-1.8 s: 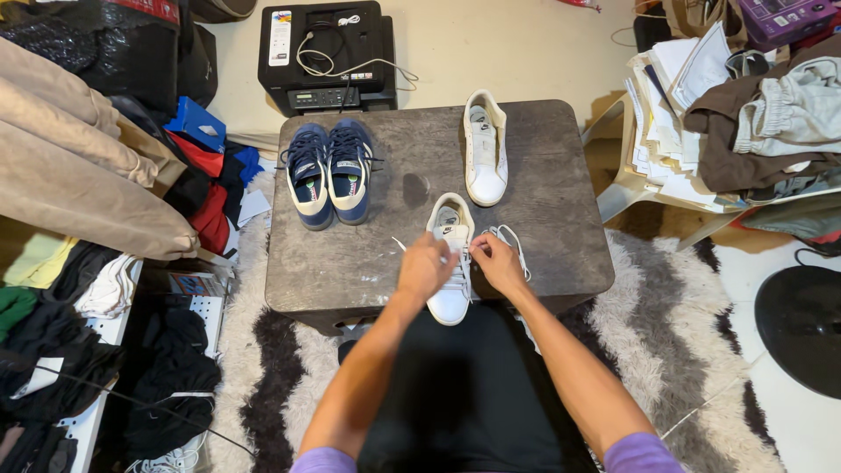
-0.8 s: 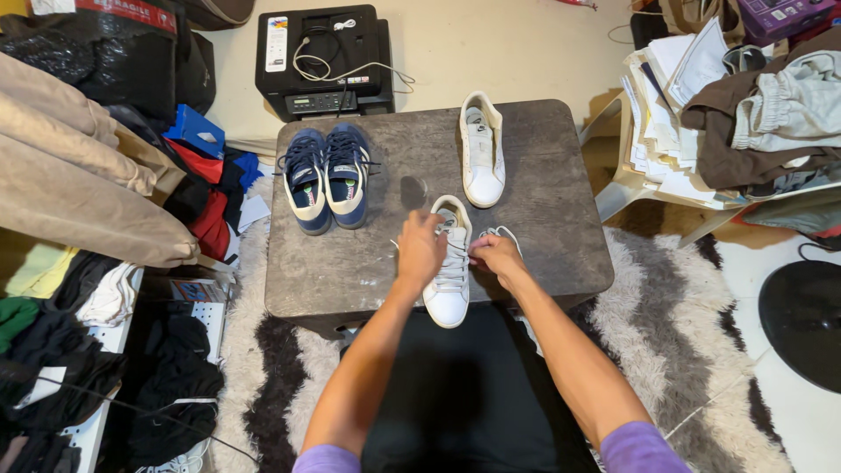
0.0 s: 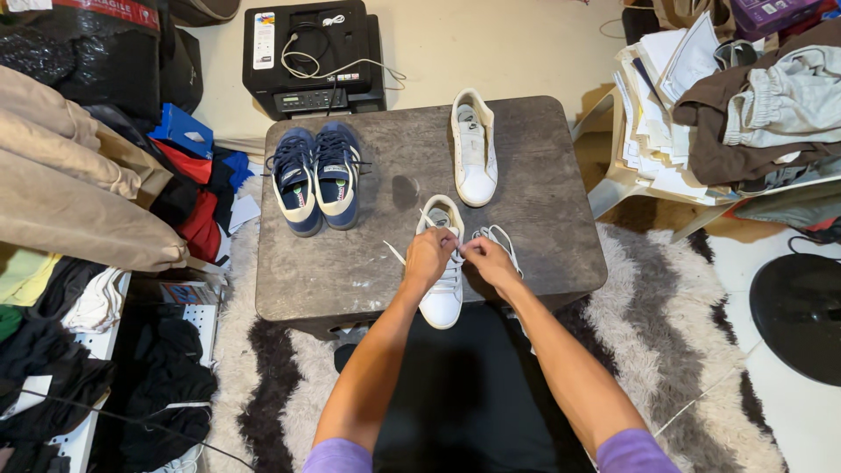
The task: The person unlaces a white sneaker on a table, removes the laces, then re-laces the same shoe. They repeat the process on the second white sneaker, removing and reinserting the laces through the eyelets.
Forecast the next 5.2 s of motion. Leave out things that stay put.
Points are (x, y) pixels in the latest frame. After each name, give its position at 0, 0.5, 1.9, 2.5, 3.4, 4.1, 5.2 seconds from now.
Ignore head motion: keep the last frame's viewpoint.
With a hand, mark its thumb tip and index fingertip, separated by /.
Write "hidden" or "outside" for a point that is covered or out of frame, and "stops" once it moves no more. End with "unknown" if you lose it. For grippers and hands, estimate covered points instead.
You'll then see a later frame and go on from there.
left hand: (455, 241)/(453, 239) (453, 242)/(452, 237) (417, 262)/(414, 256) (396, 217)/(392, 196) (423, 261)/(416, 263) (418, 260)/(415, 256) (409, 258)/(407, 260)
right hand: (463, 250)/(465, 254) (477, 254)/(476, 255) (456, 262)/(453, 247) (466, 232)/(463, 223) (460, 259)/(464, 258) (466, 263)/(469, 256) (471, 259)/(475, 258)

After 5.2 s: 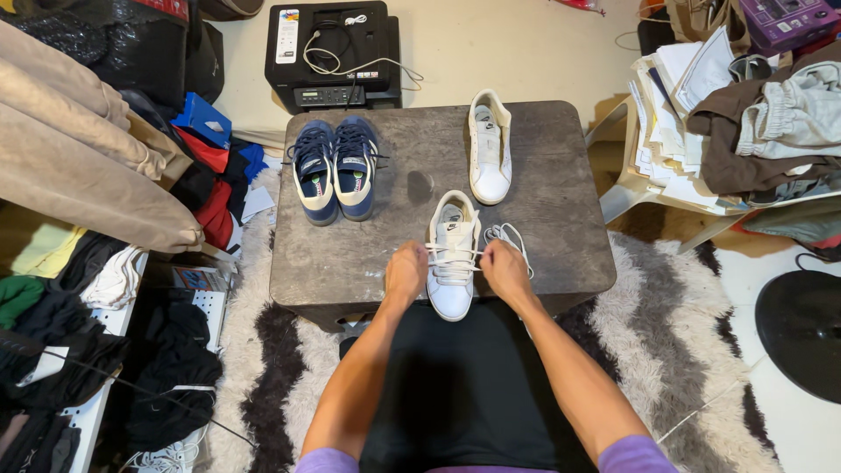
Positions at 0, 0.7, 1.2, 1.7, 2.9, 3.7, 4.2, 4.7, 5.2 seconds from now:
white shoelace: (453, 263) (453, 263) (453, 263) (455, 264) (452, 267) (446, 263) (454, 249) (455, 236) (450, 242)
left hand: (425, 250)/(422, 251) (430, 251)/(426, 247) (427, 254)/(422, 242) (432, 249)/(429, 249) (425, 254)/(423, 253) (405, 182)/(409, 185) (449, 174)/(453, 173) (437, 196)/(444, 198) (444, 185)/(454, 175)
right hand: (485, 253)/(489, 252) (483, 254)/(485, 254) (494, 261)/(499, 244) (499, 261)/(503, 260) (471, 254)/(471, 245) (472, 276)/(477, 258) (472, 239)/(469, 238) (479, 198)/(487, 173) (456, 252)/(453, 244)

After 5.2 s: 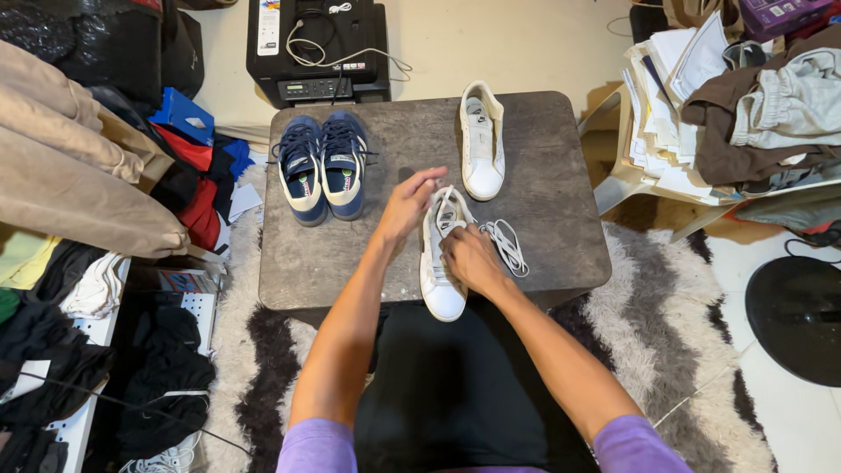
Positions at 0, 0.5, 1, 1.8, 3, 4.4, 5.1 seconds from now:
white shoelace: (440, 246) (446, 249) (445, 259) (446, 263) (444, 268) stops
left hand: (433, 187)/(444, 175) (411, 226)/(408, 213) (434, 266)/(423, 265) (428, 264)/(425, 262) (421, 266)/(419, 262) (397, 266)/(392, 259) (393, 269)/(390, 269)
right hand: (447, 256)/(443, 247) (483, 249)/(485, 240) (467, 265)/(468, 268) (468, 268)/(470, 269) (470, 268)/(474, 265) (501, 267)/(504, 259) (494, 269)/(496, 269)

